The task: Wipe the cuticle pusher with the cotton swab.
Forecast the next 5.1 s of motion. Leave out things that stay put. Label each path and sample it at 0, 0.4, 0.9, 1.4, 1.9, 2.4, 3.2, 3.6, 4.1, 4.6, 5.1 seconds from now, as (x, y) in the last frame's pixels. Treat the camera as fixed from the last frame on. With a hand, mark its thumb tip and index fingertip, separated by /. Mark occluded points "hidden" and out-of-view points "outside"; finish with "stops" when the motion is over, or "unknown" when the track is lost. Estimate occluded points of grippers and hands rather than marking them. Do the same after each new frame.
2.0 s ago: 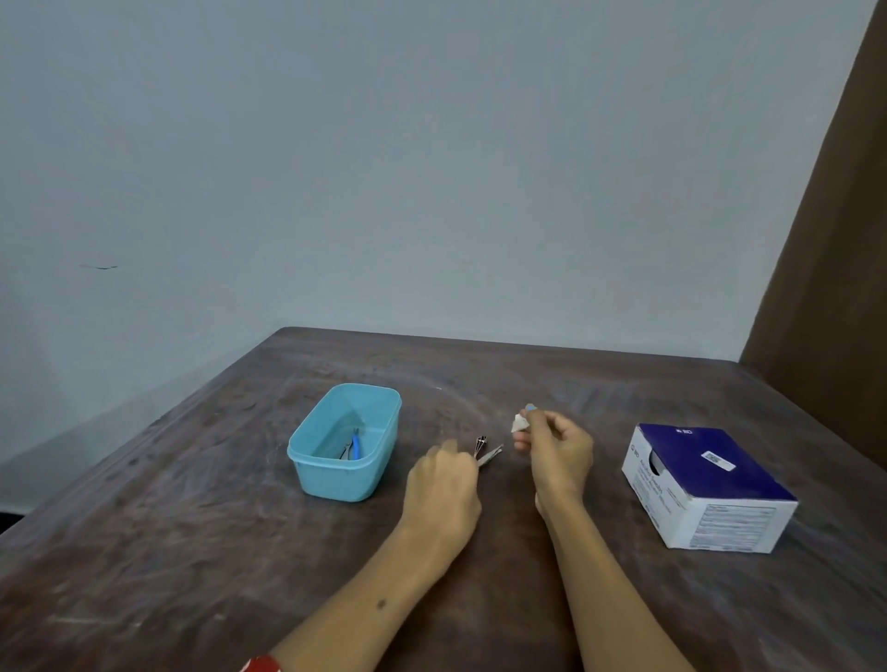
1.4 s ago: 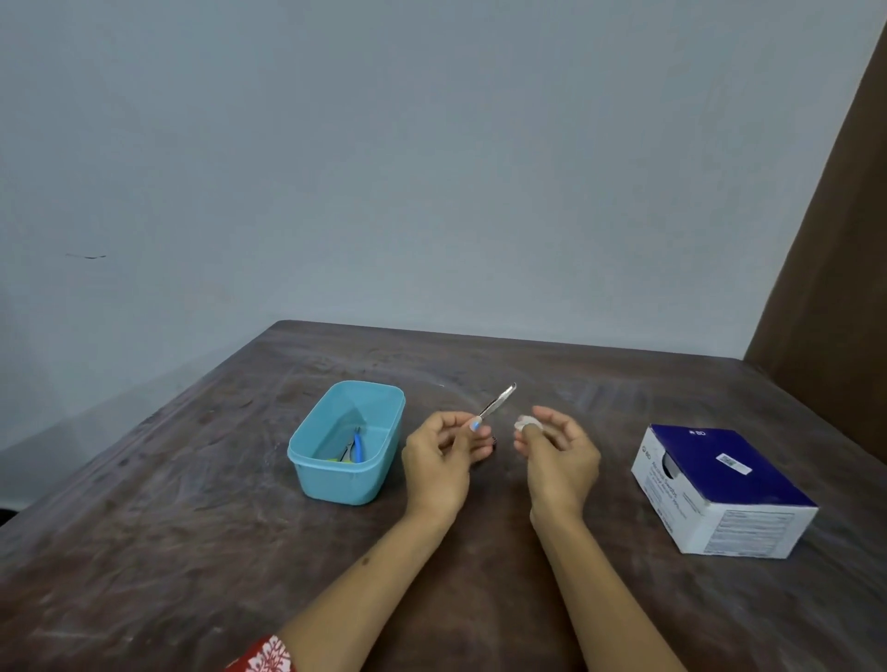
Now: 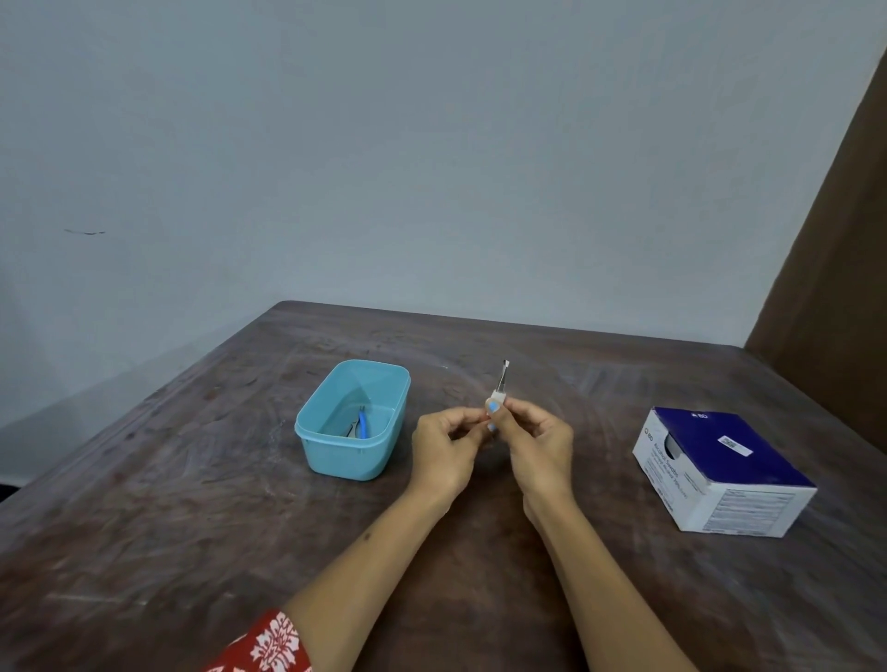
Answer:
metal cuticle pusher: (499, 388) (500, 393) (511, 384) (520, 388) (512, 400) (514, 403) (518, 411) (512, 407) (517, 427) (511, 401) (516, 422)
white cotton swab: (496, 399) (496, 403) (512, 378) (521, 382) (519, 378) (525, 372) (519, 400) (512, 407) (523, 399) (516, 383) (522, 398)
left hand: (492, 426)/(497, 413) (485, 430)/(495, 416) (501, 420)/(508, 408) (508, 429)/(513, 411) (502, 450)/(509, 440) (506, 439)/(505, 421) (511, 453)/(512, 434) (505, 452)/(510, 433) (516, 463)/(514, 443) (506, 439)/(505, 424) (510, 460)/(514, 445)
right hand: (489, 403)/(492, 397) (491, 407)/(490, 404) (507, 383)/(508, 378) (511, 385)/(510, 382) (508, 382)/(505, 379) (513, 381)/(514, 376) (509, 408)/(510, 406) (503, 414)/(502, 412) (515, 403)/(517, 399) (508, 387)/(509, 383) (509, 407)/(510, 409)

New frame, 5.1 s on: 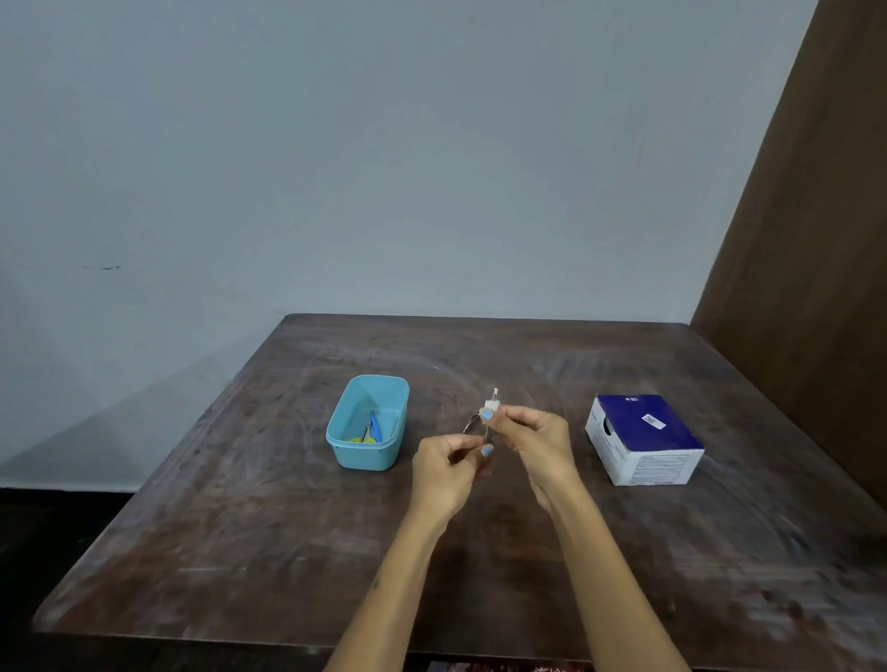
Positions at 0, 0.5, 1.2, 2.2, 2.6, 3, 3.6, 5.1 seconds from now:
white cotton swab: (491, 407) (487, 426) (484, 440) (478, 451) (477, 444) (483, 439) (492, 431) (489, 433)
left hand: (486, 449)/(489, 438) (487, 452)/(490, 439) (480, 408)/(479, 400) (479, 415)/(477, 406) (477, 415)/(473, 406) (486, 432)/(478, 421) (485, 443)/(490, 423) (483, 452)/(491, 432)
right hand: (482, 414)/(483, 415) (478, 432)/(479, 430) (477, 445)/(480, 437) (472, 455)/(474, 449) (471, 447)/(471, 444) (481, 444)/(478, 439) (491, 436)/(486, 426) (482, 438)/(481, 420)

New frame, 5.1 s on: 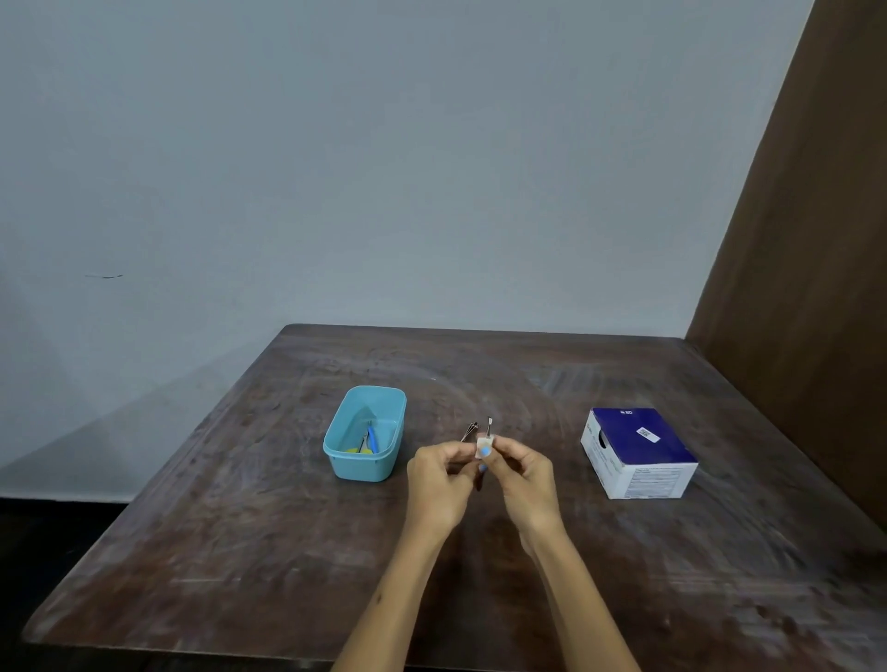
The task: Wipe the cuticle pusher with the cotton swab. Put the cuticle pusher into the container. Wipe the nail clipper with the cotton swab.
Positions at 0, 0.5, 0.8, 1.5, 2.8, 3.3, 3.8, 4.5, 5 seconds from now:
metal cuticle pusher: (485, 449) (490, 460) (486, 458) (383, 396) hidden hidden hidden hidden hidden
metal nail clipper: (468, 432) (468, 432) (468, 432) (468, 432) (495, 432) (496, 430) (496, 433) (490, 429) (479, 441)
white cotton swab: (485, 445) (497, 433) (488, 446) (509, 427) (520, 456) (496, 444) (494, 442) (488, 439) (484, 447)
left hand: (479, 464)/(487, 443) (490, 477)/(494, 458) (485, 473)/(492, 454) (373, 412)/(368, 410) (491, 453)/(488, 442) (491, 462)/(495, 445) (489, 467)/(494, 447) (481, 465)/(489, 443) (479, 444)/(476, 429)
right hand: (478, 450)/(477, 432) (492, 437)/(518, 412) (484, 449)/(505, 421) (506, 434)/(516, 423) (517, 459)/(531, 449) (499, 451)/(503, 436) (491, 448)/(487, 443) (484, 441)/(479, 437) (494, 465)/(486, 448)

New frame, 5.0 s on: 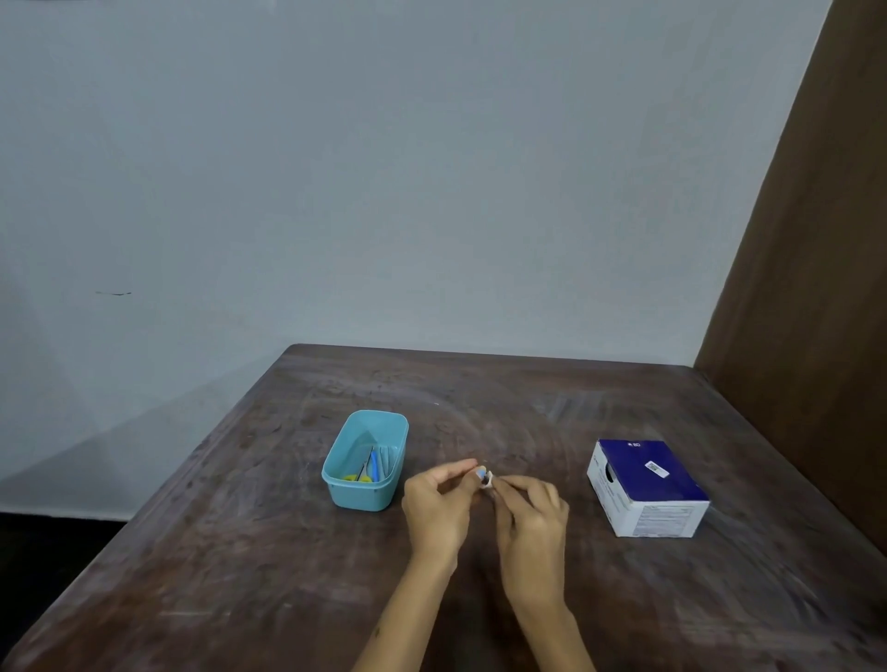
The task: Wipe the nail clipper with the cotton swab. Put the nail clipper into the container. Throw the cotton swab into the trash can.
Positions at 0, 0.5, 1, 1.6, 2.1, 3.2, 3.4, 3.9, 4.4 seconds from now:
metal nail clipper: (482, 475) (482, 478) (481, 478) (478, 477) (421, 430) hidden hidden hidden hidden
white cotton swab: (486, 479) (482, 476) (482, 475) (481, 474) (504, 502) hidden hidden hidden hidden
left hand: (481, 476)/(479, 460) (480, 486)/(478, 468) (476, 486)/(476, 469) (473, 485)/(473, 469) (406, 428)/(411, 418) (705, 596)/(715, 573) outside outside outside
right hand: (497, 498)/(489, 480) (499, 486)/(487, 471) (498, 495)/(490, 474) (498, 496)/(490, 476) (503, 530)/(501, 508) (707, 598)/(704, 577) outside outside outside

